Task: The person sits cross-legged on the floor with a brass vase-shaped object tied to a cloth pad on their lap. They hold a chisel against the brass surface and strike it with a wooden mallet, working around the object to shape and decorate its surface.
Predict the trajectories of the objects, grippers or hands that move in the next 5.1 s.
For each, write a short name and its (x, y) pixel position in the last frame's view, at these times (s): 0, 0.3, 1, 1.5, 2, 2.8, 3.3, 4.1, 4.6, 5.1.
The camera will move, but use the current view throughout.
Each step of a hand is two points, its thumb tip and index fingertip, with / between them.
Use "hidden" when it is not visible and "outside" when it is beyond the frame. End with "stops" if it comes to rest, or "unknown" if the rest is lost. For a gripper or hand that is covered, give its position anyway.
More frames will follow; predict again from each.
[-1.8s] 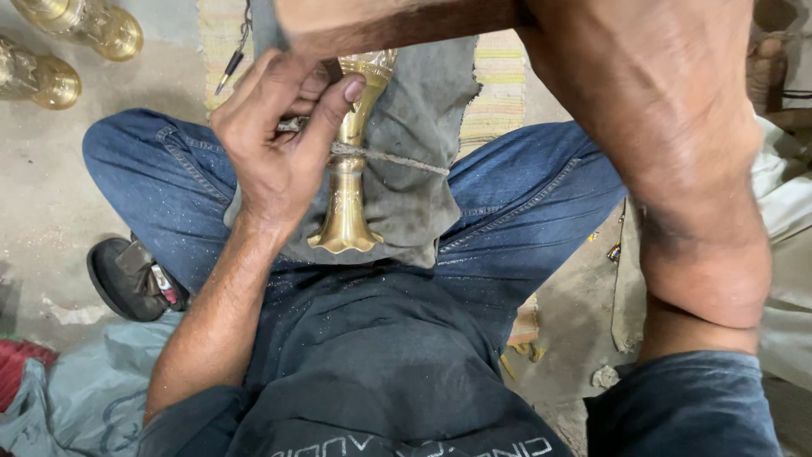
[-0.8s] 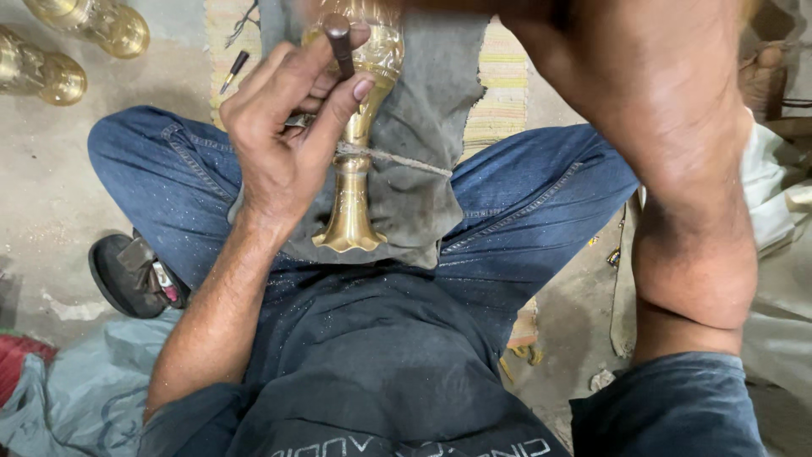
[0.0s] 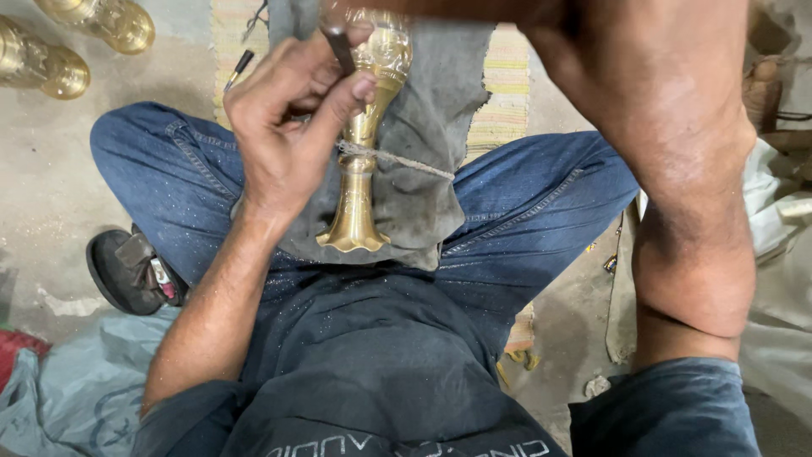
engraved brass vase: (363, 121) (363, 121) (363, 121) (363, 121) (363, 121) (363, 121) (363, 121) (357, 103) (375, 126) (375, 126)
dark metal chisel: (343, 53) (349, 50) (352, 64) (351, 64) (352, 67) (345, 62) (342, 60) (265, 84) (365, 75) (375, 92)
wooden block mallet: (444, 8) (449, 4) (430, 13) (424, 10) (426, 11) (490, 5) (491, 7) (411, 4) (461, 23) (454, 40)
left hand: (371, 83)/(352, 46) (371, 86)/(354, 42) (370, 82)/(347, 46) (370, 83)/(351, 48) (372, 86)/(350, 51) (368, 89)/(347, 53) (369, 85)/(347, 54) (297, 98)/(274, 69) (387, 100)/(361, 65) (389, 104)/(367, 90)
right hand: (555, 34)/(573, 12) (564, 24)/(597, 4) (546, 24)/(576, 8) (529, 23)/(554, 3) (538, 32)/(561, 6) (522, 33)/outside (529, 42)/(541, 5) (376, 75)/outside (456, 66)/outside (546, 78)/(558, 17)

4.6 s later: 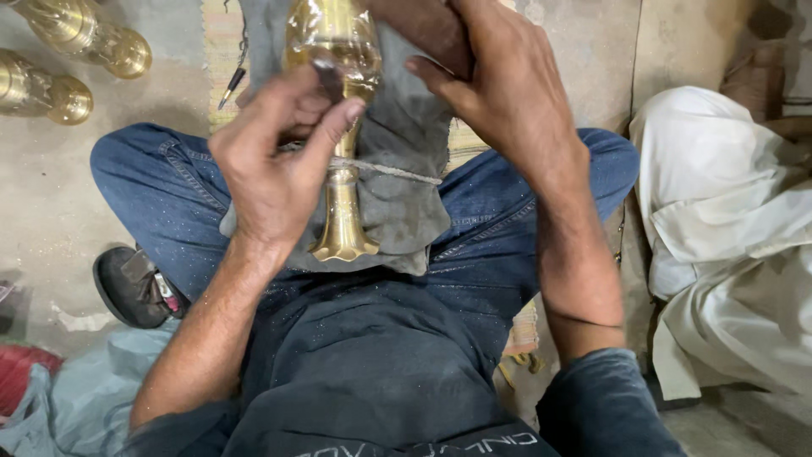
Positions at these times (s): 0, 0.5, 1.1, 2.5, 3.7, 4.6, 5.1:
dark metal chisel: (331, 84) (342, 101) (337, 87) (346, 71) (349, 78) (237, 56) (365, 65)
wooden block mallet: (425, 28) (410, 45) (398, 36) (490, 40) (431, 42) (532, 44) (460, 46)
left hand: (356, 108)/(325, 75) (358, 111)/(333, 99) (356, 110)/(330, 81) (358, 103)/(332, 72) (359, 105)/(339, 71) (266, 54)/(254, 53) (367, 113)/(360, 72)
right hand: (425, 70)/(443, 0) (508, 76)/(509, 16) (508, 62)/(513, 23) (474, 51)/(503, 29) (477, 53)/(512, 26) (492, 45)/(535, 30) (472, 84)/(499, 21)

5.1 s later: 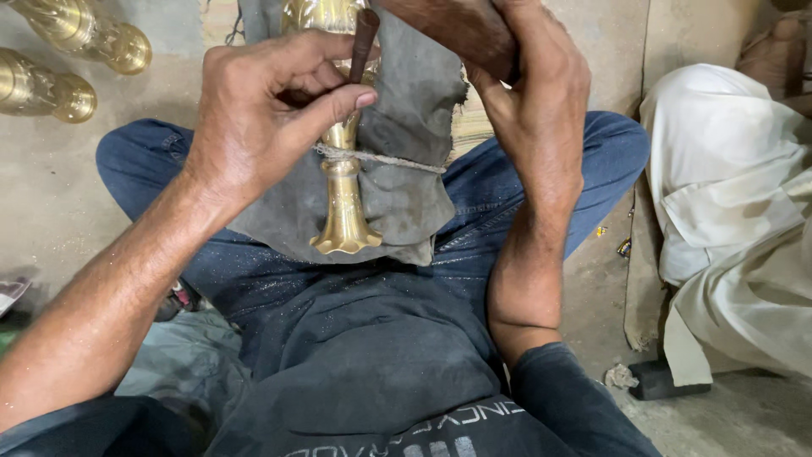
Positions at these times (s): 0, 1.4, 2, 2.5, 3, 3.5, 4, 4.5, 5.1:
wooden block mallet: (459, 28) (544, 37) (568, 40) (458, 42) (540, 39) (528, 37) (544, 33) (490, 32) (527, 35)
right hand: (473, 68)/(499, 0) (494, 46)/(526, 47) (495, 58)/(517, 42) (489, 70)/(516, 56) (505, 58)/(535, 11) (494, 76)/(520, 37) (498, 69)/(522, 29) (490, 57)/(527, 40) (491, 61)/(525, 52)

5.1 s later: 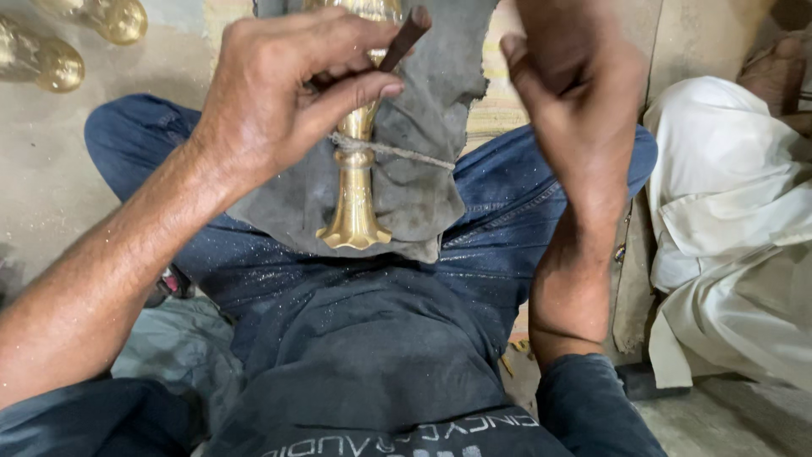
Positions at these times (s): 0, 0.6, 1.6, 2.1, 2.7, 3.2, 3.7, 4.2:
wooden block mallet: (558, 36) (574, 36) (492, 29) (563, 35) (553, 33) (566, 29) (507, 20) (481, 36)
right hand: (517, 60)/(554, 52) (524, 66)/(557, 23) (523, 72)/(549, 49) (527, 71)/(559, 43) (525, 75)/(564, 46) (525, 74)/(558, 29) (521, 70)/(562, 21) (515, 58)/(557, 39)

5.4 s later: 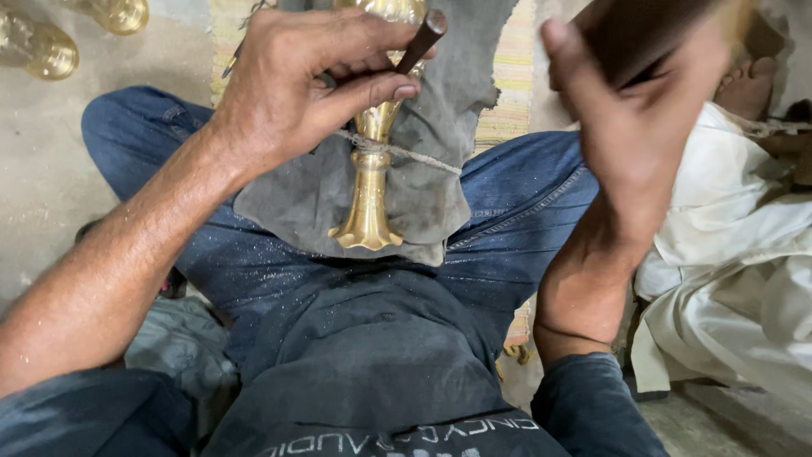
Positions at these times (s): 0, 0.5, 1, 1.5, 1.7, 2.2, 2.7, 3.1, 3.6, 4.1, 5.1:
engraved brass vase: (373, 119) (373, 119) (373, 119) (373, 119) (373, 119) (376, 96) (378, 102) (381, 116) stops
dark metal chisel: (419, 46) (422, 48) (425, 50) (413, 65) (412, 66) (311, 13) (370, 10) (439, 39) (437, 43) (441, 46) (432, 49)
wooden block mallet: (634, 32) (605, 37) (604, 46) (496, 43) (491, 35) (433, 5) (418, 11) (492, 19) (536, 42) (554, 46) (511, 42)
left hand: (398, 92)/(400, 43) (398, 95)/(405, 49) (400, 91)/(408, 49) (398, 92)/(406, 52) (403, 92)/(409, 51) (321, 10)/(317, 6) (380, 30)/(368, 17) (425, 78)/(429, 22) (412, 83)/(421, 42) (420, 88)/(429, 38) (421, 79)/(427, 35)
right hand: (554, 85)/(583, 20) (542, 76)/(582, 39) (553, 82)/(584, 44) (540, 79)/(578, 58) (525, 56)/(573, 30) (387, 69)/outside (382, 67)/outside (446, 45)/outside (538, 86)/(572, 33) (551, 89)/(588, 56) (536, 64)/(583, 48)

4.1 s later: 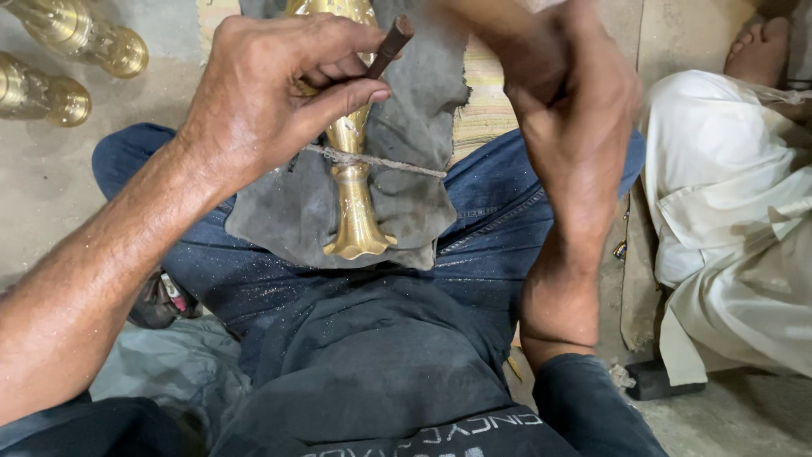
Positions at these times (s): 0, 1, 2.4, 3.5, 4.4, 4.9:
dark metal chisel: (388, 51) (380, 55) (381, 52) (382, 41) (383, 42) (372, 59)
wooden block mallet: (507, 36) (464, 37) (466, 35) (546, 32) (538, 34) (454, 44)
left hand: (375, 94)/(374, 44) (374, 85)/(372, 42) (373, 88)/(365, 44) (362, 83)/(360, 43) stops
right hand: (513, 79)/(542, 41) (493, 56)/(537, 34) (497, 73)/(537, 29) (504, 58)/(550, 23) (509, 67)/(543, 33) (495, 86)/(530, 45)

